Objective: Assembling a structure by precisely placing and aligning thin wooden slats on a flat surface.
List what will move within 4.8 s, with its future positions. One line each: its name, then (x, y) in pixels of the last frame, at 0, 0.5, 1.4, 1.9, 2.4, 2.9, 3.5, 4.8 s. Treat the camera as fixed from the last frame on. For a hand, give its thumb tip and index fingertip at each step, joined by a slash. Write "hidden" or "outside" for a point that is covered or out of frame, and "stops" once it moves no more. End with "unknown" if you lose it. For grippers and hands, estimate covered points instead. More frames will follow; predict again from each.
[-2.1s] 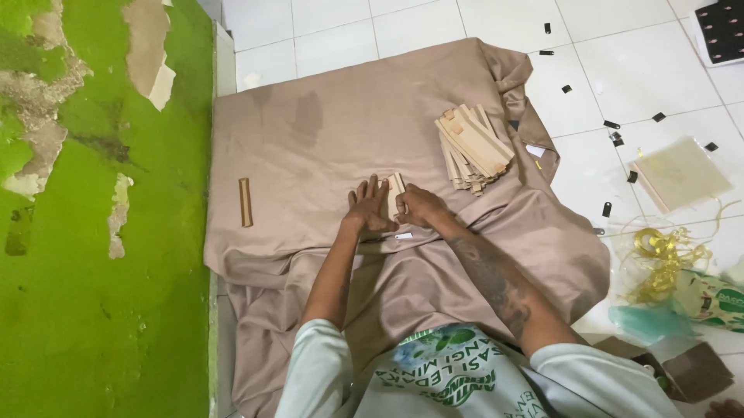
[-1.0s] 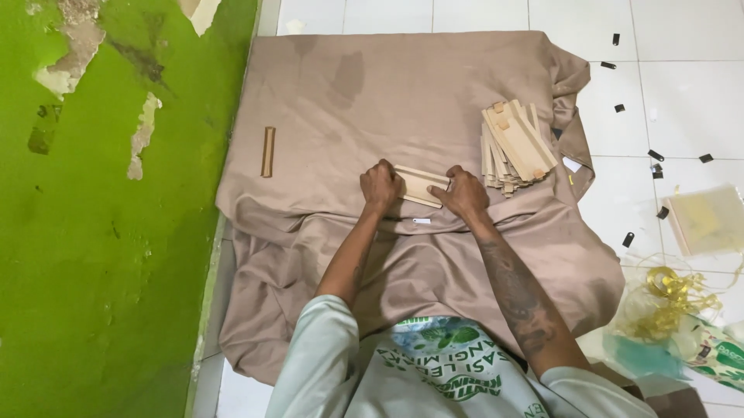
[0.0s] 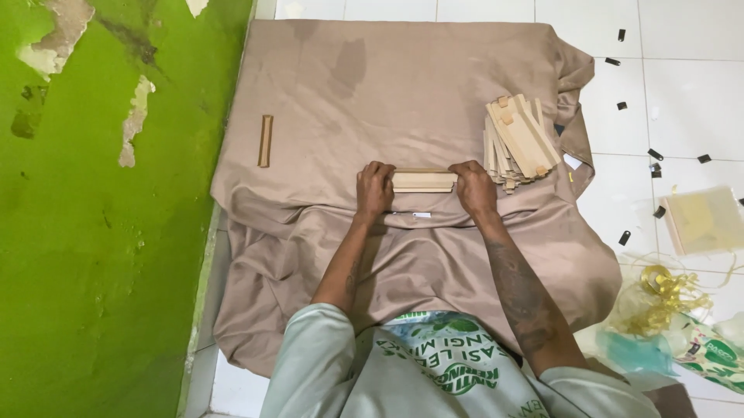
left hand: (389, 178)/(395, 171) (395, 180)/(400, 175) (399, 172)/(400, 172) (403, 183)/(399, 177) (401, 185)/(406, 178) (406, 185)/(404, 181) (403, 179)/(395, 176) (413, 187)/(408, 183)
right hand: (461, 176)/(450, 170) (455, 180)/(443, 179) (448, 177)/(439, 175) (436, 185)/(436, 177) (438, 187)/(437, 183) (441, 186)/(442, 182) (439, 180)/(452, 173) (432, 190)/(433, 187)

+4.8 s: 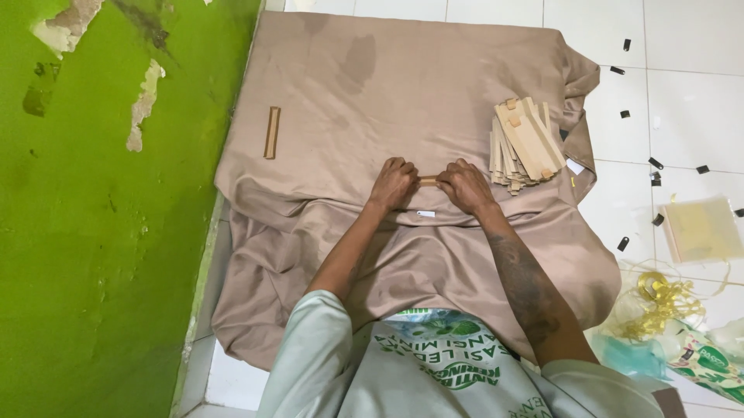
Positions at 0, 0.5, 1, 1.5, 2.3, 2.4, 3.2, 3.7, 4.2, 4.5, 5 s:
tan cardboard box blank: (428, 181) (432, 178) (427, 176) (428, 175) (430, 175) (430, 176) (424, 176) (425, 177) (441, 159) (446, 172) (444, 173)
left hand: (419, 183)/(414, 179) (436, 189)/(436, 180) (438, 174)/(433, 172) (444, 182)/(437, 179) (442, 181)/(443, 177) (443, 181)/(442, 178) (444, 182)/(442, 173) (443, 184)/(441, 181) (437, 179)/(432, 170) (430, 182)/(430, 170) (437, 180)/(433, 173)
right hand: (439, 187)/(440, 184) (440, 188)/(444, 168) (456, 182)/(460, 181) (450, 183)/(452, 180) (463, 177)/(465, 158) (462, 176)/(465, 158) (451, 176)/(456, 169) (449, 177)/(455, 172) (441, 184)/(438, 184) (465, 172)/(474, 160) (464, 174)/(464, 165)

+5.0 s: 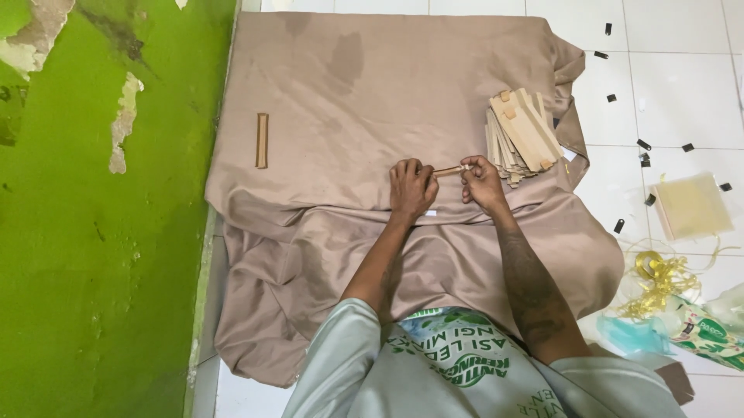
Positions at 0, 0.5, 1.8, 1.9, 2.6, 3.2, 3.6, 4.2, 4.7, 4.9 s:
tan cardboard box blank: (442, 172) (438, 174) (435, 176) (435, 176) (431, 178) (430, 181) (395, 165) (271, 138) stops
left hand: (436, 179)/(431, 173) (437, 180)/(428, 174) (438, 186)/(429, 174) (438, 185)/(429, 175) (420, 183)/(417, 175) (412, 184)/(414, 179) (380, 175)/(378, 173) (268, 161)/(260, 161) (267, 158)/(255, 161) (290, 151)/(275, 146)
right hand: (462, 171)/(461, 162) (458, 175)/(454, 169) (451, 176)/(455, 173) (449, 175)/(453, 173) (447, 185)/(445, 173) (446, 187)/(444, 175) (450, 182)/(453, 158) (451, 182)/(452, 166) stops

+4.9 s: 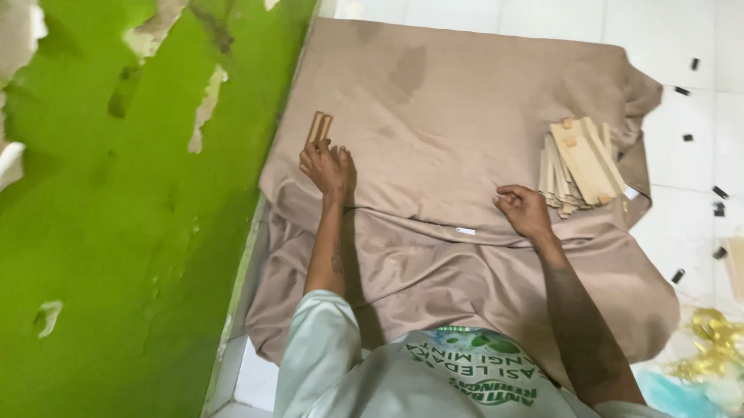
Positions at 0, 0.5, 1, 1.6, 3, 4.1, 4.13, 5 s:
tan cardboard box blank: (586, 159) (589, 156) (585, 154) (488, 181) (481, 178) stops
left hand: (342, 151)/(329, 144) (447, 177)/(438, 169) (446, 177)/(441, 164) (458, 195)/(453, 187) (457, 185)/(457, 186) (455, 179)/(443, 163) (452, 179)/(441, 163) (462, 193)/(468, 176)
right hand: (497, 201)/(498, 190) (566, 188)/(586, 173) (575, 179)/(576, 173) (496, 202)/(503, 189) (497, 200)/(501, 189) (491, 183)/(517, 176) (494, 183)/(517, 175) (496, 197)/(495, 169)

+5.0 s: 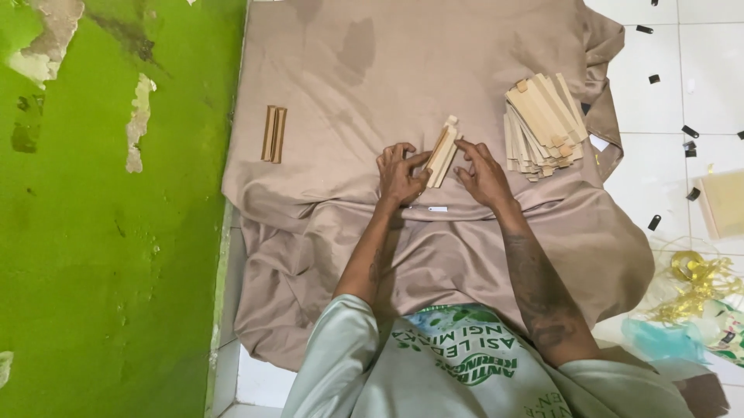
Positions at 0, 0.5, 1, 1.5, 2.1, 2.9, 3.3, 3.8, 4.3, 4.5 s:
tan cardboard box blank: (442, 154) (442, 160) (449, 157) (447, 158) (451, 154) (449, 152) (452, 159) stops
left hand: (428, 173)/(432, 154) (432, 172)/(425, 159) (430, 166)/(434, 162) (426, 160)/(424, 159) (431, 159)/(432, 150) (421, 164)/(424, 153) (429, 164)/(427, 162) (432, 175)/(427, 154) (436, 174)/(435, 172) (440, 177)/(433, 173)
right hand: (461, 172)/(457, 144) (453, 168)/(456, 166) (458, 171)/(461, 162) (465, 162)/(477, 160) (466, 158)/(485, 144) (476, 161)/(486, 141) (469, 173)/(474, 165) (465, 171)/(466, 166) (471, 171)/(469, 169) (468, 172)/(470, 175)

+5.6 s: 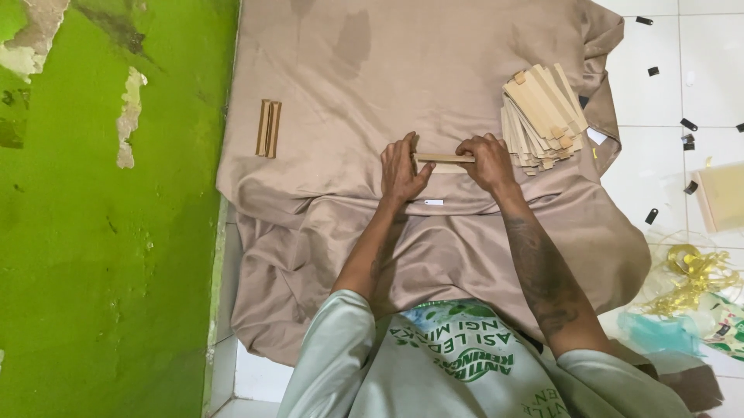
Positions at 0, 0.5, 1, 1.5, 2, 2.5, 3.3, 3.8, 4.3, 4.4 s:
tan cardboard box blank: (445, 161) (446, 165) (445, 171) (449, 172) (444, 175) (450, 165) (445, 169) (445, 172) (445, 181) (446, 179)
left hand: (434, 167)/(416, 137) (414, 164)/(425, 158) (422, 167)/(421, 163) (422, 171)/(425, 164) (421, 192)/(420, 170) (428, 167)/(424, 162) (424, 173)/(428, 157) (423, 174)/(422, 165) (426, 177)/(425, 174) (426, 172)/(425, 170)
right hand: (462, 165)/(460, 155) (480, 163)/(466, 158) (477, 173)/(466, 167) (484, 180)/(472, 168) (471, 180)/(471, 162) (462, 177)/(463, 162) (466, 170)/(461, 160) (463, 167)/(463, 160) (469, 174)/(466, 177) (468, 170)/(467, 172)

